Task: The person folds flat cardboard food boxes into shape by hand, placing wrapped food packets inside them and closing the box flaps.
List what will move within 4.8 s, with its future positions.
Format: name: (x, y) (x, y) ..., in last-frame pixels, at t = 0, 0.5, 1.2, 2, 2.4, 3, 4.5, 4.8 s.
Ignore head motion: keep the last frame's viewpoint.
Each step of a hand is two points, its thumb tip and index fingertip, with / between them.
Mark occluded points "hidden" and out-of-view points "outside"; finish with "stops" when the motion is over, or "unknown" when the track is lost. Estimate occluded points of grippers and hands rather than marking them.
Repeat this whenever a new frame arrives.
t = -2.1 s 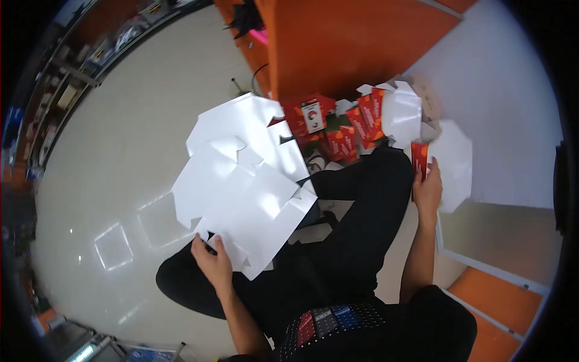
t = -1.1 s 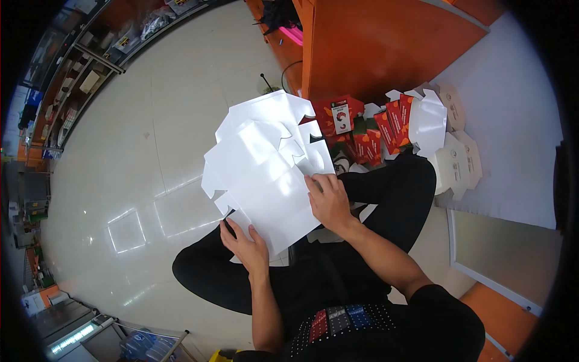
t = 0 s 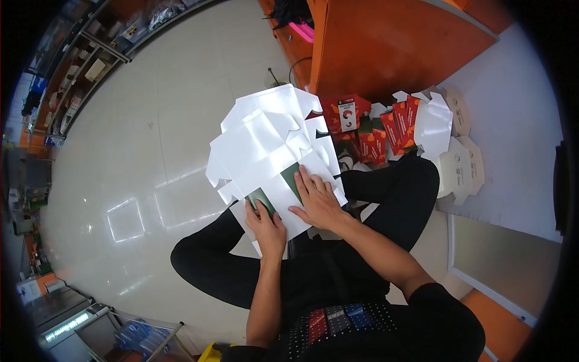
red and white cardboard box with green flaps: (271, 184) (272, 184) (272, 182) (275, 185) (274, 188) (295, 185) (270, 208) (266, 219)
left hand: (275, 215)/(258, 201) (286, 208)/(263, 193) (288, 207)/(264, 192) (291, 207)/(266, 193) (305, 222)/(283, 210) (299, 196)/(294, 187) (320, 217)/(323, 206) (325, 223)/(314, 207)
right hand: (293, 208)/(301, 175) (291, 202)/(298, 172) (307, 197)/(301, 177) (301, 215)/(308, 188) (307, 210)/(308, 190) (338, 221)/(352, 192) (324, 229)/(328, 198) (314, 240)/(301, 232)

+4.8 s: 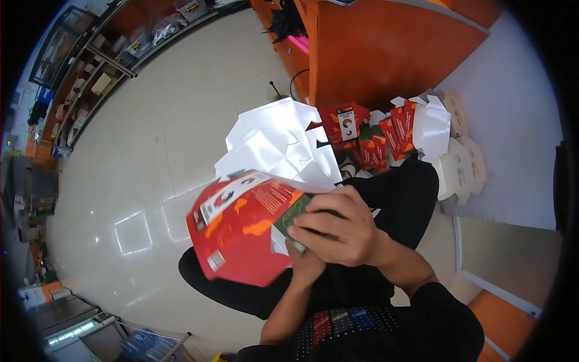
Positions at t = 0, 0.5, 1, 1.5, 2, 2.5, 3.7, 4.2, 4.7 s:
red and white cardboard box with green flaps: (267, 222) (276, 237) (290, 248) (287, 246) (283, 252) (310, 176) (318, 205) (330, 202) (331, 202)
left hand: (324, 225)/(314, 211) (306, 227)/(302, 212) (303, 231)/(303, 217) (306, 231)/(305, 215) (305, 234)/(301, 217) (273, 230)/(231, 227) (276, 245)/(285, 229) (295, 237)/(298, 222) (301, 234)/(303, 216)
right hand: (311, 239)/(297, 230) (316, 240)/(304, 232) (324, 242)/(318, 233) (318, 252)/(317, 230) (317, 257)/(304, 239) (360, 177)/(357, 162) (305, 197)/(299, 188) (321, 210)/(314, 205) (323, 220)/(316, 213)

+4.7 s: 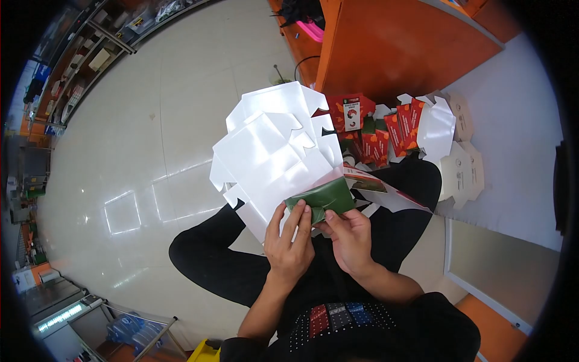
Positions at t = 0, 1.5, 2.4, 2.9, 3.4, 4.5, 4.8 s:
red and white cardboard box with green flaps: (339, 195) (339, 200) (337, 202) (340, 201) (339, 198) (343, 215) (342, 213)
left hand: (304, 225)/(308, 207) (308, 239)/(310, 225) (302, 240)/(305, 226) (312, 243)/(313, 227) (319, 221)/(307, 192) (315, 226)/(307, 200) (305, 218)/(295, 193)
right hand: (329, 213)/(322, 205) (332, 220)/(324, 208) (328, 220)/(322, 204) (332, 223)/(328, 205) (330, 218)/(326, 209) (332, 226)/(329, 219) (322, 249)/(327, 221)

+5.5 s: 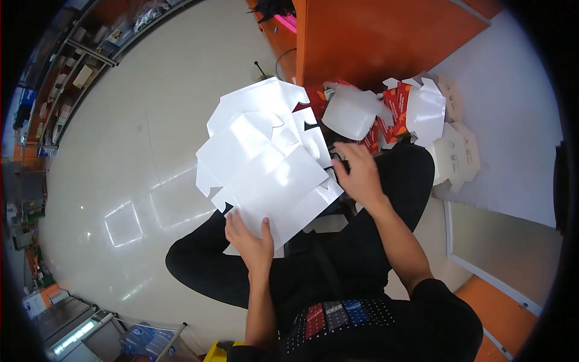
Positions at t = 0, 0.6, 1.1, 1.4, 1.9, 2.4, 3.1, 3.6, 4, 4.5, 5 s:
red and white cardboard box with green flaps: (353, 113) (352, 135) stops
red and white cardboard box with green flaps: (262, 181) (261, 182) (260, 182) (262, 182) (260, 181) (266, 185) (281, 180) (274, 182) (279, 197) (274, 199) (263, 191)
left hand: (262, 221)/(234, 212) (257, 224)/(230, 216) (258, 225)/(236, 213) (283, 214)/(260, 196) (275, 204)/(248, 199) (298, 218)/(271, 208) (283, 182)/(279, 178) (265, 193)/(262, 181) (270, 204)/(283, 194) (290, 216)/(307, 206) (327, 219)/(331, 217)
right hand: (335, 164)/(338, 144) (313, 190)/(311, 168) (302, 202)/(295, 178) (293, 214)/(292, 182) (290, 210)/(290, 178) (306, 222)/(304, 192) (330, 220)/(344, 191) (327, 247)/(334, 229) (319, 246)/(313, 231) (320, 235)/(324, 218) (301, 222)/(287, 207)

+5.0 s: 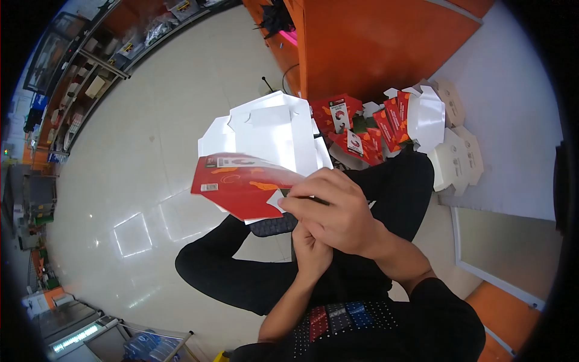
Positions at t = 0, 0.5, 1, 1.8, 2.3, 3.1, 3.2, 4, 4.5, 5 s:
red and white cardboard box with green flaps: (267, 190) (284, 222) (293, 229) (337, 159) (341, 188) (340, 188) (341, 191) (343, 194) (340, 202) (339, 205)
left hand: (326, 217)/(331, 216) (308, 211)/(310, 198) (304, 220)/(307, 202) (280, 214)/(233, 200) (287, 229)/(297, 193) (298, 231)/(305, 214) (303, 230)/(309, 212) (316, 210)/(301, 183) (313, 221)/(299, 189) (309, 225)/(299, 195)
right hand: (300, 216)/(286, 200) (323, 223)/(318, 216) (332, 229)/(326, 218) (387, 178)/(381, 169) (322, 204)/(315, 199) (318, 202)/(316, 190) (320, 204)/(318, 193) (328, 215)/(320, 217) (339, 201)/(341, 176) (327, 209)/(320, 204)

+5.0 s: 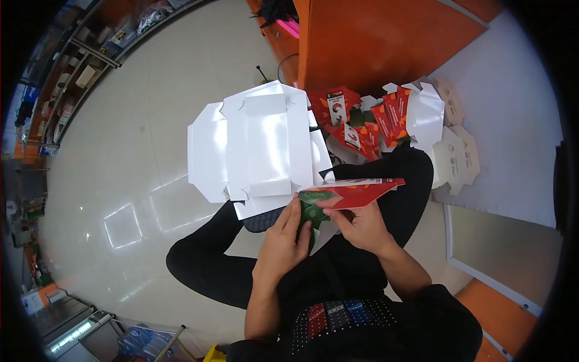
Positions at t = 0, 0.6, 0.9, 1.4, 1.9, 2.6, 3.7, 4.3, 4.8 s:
red and white cardboard box with green flaps: (337, 202) (347, 210) (350, 209) (370, 122) (375, 116) stops
white cardboard box blank with green flaps: (251, 147) (251, 147) (251, 147) (252, 148) (254, 147) (269, 164) (266, 156) (267, 159) (271, 162)
left hand: (308, 224)/(298, 192) (313, 230)/(300, 197) (312, 223)/(301, 192) (287, 187)/(274, 171) (286, 199)/(282, 186) (238, 217)/(240, 202) (281, 172)/(252, 162) (287, 204)/(261, 193) (297, 196)/(271, 183)
right hand: (328, 208)/(321, 203) (330, 223)/(330, 217) (327, 229)/(329, 216) (358, 176)/(347, 166) (350, 151)/(354, 141) (323, 175)/(330, 148) (301, 183)/(295, 153) (301, 181)/(295, 153) (321, 200)/(318, 179)

